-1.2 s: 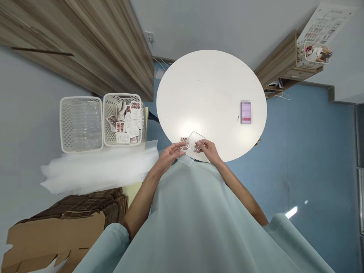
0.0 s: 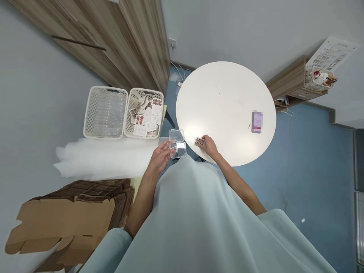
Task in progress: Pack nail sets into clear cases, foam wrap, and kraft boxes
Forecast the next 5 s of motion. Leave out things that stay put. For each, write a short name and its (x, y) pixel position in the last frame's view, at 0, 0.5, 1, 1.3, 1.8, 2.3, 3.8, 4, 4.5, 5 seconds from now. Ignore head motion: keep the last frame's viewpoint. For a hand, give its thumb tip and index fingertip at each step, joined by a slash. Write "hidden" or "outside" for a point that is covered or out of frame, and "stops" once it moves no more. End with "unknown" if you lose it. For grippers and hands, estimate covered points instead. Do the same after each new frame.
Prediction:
clear plastic hinged case: (177, 145) (199, 140) (217, 138) (221, 138) (217, 139) (210, 138) (209, 145) (207, 144) (198, 141) (192, 136)
card of brown press-on nails: (200, 142) (217, 137) (219, 142) (220, 145) (215, 145) (209, 145) (209, 145) (207, 145) (198, 141) (192, 136)
left hand: (175, 149)/(172, 139) (196, 145)/(194, 134) (213, 147)/(212, 132) (217, 145)/(216, 132) (213, 146)/(212, 132) (204, 142)/(203, 132) (204, 144)/(203, 139) (203, 149)/(198, 144) (196, 146)/(191, 141) (190, 139)/(187, 138)
right hand: (200, 145)/(202, 140) (220, 138)/(222, 136) (221, 142)/(221, 139) (222, 144)/(221, 139) (228, 131)/(226, 128) (221, 122)/(216, 127) (214, 151)/(213, 155) (213, 150)/(212, 154) (203, 146)/(202, 150) (196, 140)/(196, 145)

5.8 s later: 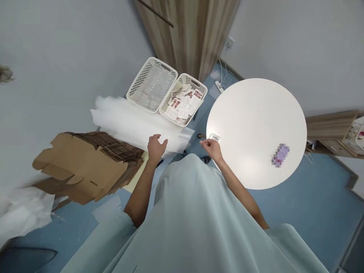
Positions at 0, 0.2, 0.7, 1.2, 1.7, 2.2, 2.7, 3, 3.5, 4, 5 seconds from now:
white foam wrap sheet: hidden (168, 138) (168, 137) (160, 138) (185, 142) (244, 151) (256, 152) (240, 150) (232, 142) (238, 146) (238, 136)
left hand: (166, 140)/(161, 135) (160, 138)/(152, 132) (157, 137)/(158, 135) (146, 137)/(148, 136) (180, 148)/(181, 148) (239, 153)/(233, 149) (250, 152)/(244, 143) (233, 148)/(228, 142) (219, 148)/(217, 142) (225, 140)/(224, 135) (224, 142)/(223, 134)
right hand: (200, 141)/(201, 145) (186, 140)/(187, 143) (179, 143)/(180, 144) (170, 130)/(173, 127) (195, 133)/(194, 133) (262, 155)/(256, 154) (264, 166)/(261, 164) (248, 158)/(245, 159) (243, 147)/(243, 150) (235, 158)/(236, 162) (240, 159)/(242, 164)

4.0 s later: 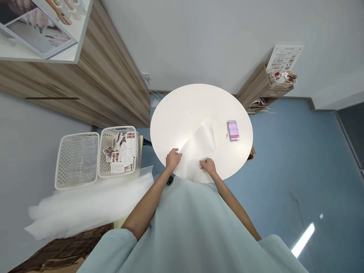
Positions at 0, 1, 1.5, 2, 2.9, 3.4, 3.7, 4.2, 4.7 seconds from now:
clear plastic hinged case: hidden hidden (173, 161) (183, 158) (192, 158) stops
card of brown press-on nails: hidden hidden (173, 161) (183, 158) (192, 159) hidden hidden hidden hidden
white foam wrap sheet: (196, 150) (190, 142) (191, 144) (195, 143) (190, 141) (188, 142) stops
left hand: (181, 154)/(179, 150) (182, 156)/(178, 150) (172, 167)/(172, 156) (182, 165)/(183, 153) (188, 164)/(192, 153) (185, 158)/(185, 160) (184, 161)/(184, 161) (184, 162)/(184, 163) (182, 161)/(181, 158)
right hand: (201, 161)/(203, 164) (205, 159)/(209, 162) (207, 158)/(209, 161) (210, 162)/(210, 162) (201, 162)/(201, 164) (187, 166)/(187, 167) (185, 168)/(184, 167) (195, 158)/(197, 158) (192, 158)/(194, 160)

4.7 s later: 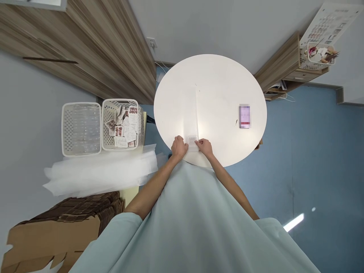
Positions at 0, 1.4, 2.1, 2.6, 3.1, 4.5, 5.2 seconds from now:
white foam wrap sheet: (191, 125) (189, 131) (188, 128) (187, 126) (189, 134) (189, 126) (188, 138)
left hand: (185, 143)/(184, 140) (192, 151)/(191, 143) (185, 141)/(182, 136) (186, 138)/(192, 131) (190, 150)/(190, 139) (186, 138)/(191, 130) (187, 151)/(187, 142)
right hand: (195, 141)/(197, 144) (199, 149)/(195, 144) (195, 137)/(196, 138) (192, 140)/(190, 134) (193, 150)/(190, 142) (194, 137)/(190, 130) (192, 151)/(192, 143)

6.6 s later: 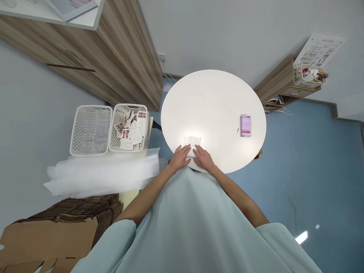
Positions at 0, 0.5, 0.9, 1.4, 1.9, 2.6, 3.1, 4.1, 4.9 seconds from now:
white foam wrap sheet: (193, 148) (193, 145) (193, 140) (189, 141) (180, 142) stops
kraft cardboard box blank: (48, 245) (48, 245) (48, 245) (48, 245) (48, 245) (48, 245) (48, 245) (49, 252) outside
left hand: (190, 159)/(193, 148) (192, 148)/(191, 145) (192, 142)/(187, 140) (187, 145)/(183, 142) (175, 147)/(173, 143) (145, 194)/(142, 190) (91, 245)/(87, 241) (85, 245)/(95, 236) outside
right hand: (194, 157)/(192, 150) (195, 148)/(193, 146) (197, 140)/(195, 135) (193, 146)/(192, 142) (184, 150)/(183, 144) (180, 166)/(178, 163) (133, 207)/(133, 201) (107, 233)/(102, 231) (74, 240)/(81, 225)

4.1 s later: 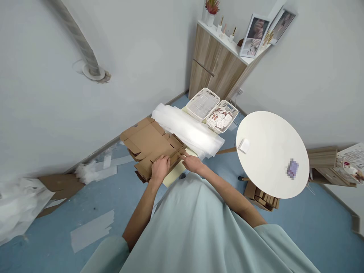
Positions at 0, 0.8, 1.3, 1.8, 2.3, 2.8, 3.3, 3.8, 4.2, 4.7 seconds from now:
kraft cardboard box blank: (149, 146) (184, 133) (280, 146) (269, 162) (265, 158) (263, 156) (265, 157) (265, 157) (266, 158) (268, 158)
left hand: (169, 159)/(170, 159) (193, 147)/(202, 135) (272, 159)/(285, 159) (261, 172)/(265, 174) (248, 166)/(253, 161) (250, 162)/(251, 163) (253, 159)/(253, 151) (255, 158)/(255, 155) (254, 154)/(253, 148) (263, 159)/(258, 157)
right hand: (184, 162)/(179, 159) (220, 143)/(217, 140) (304, 162)/(296, 163) (281, 181)/(277, 181) (278, 171)/(280, 169) (269, 158)/(269, 156) (263, 171)/(271, 159) stops

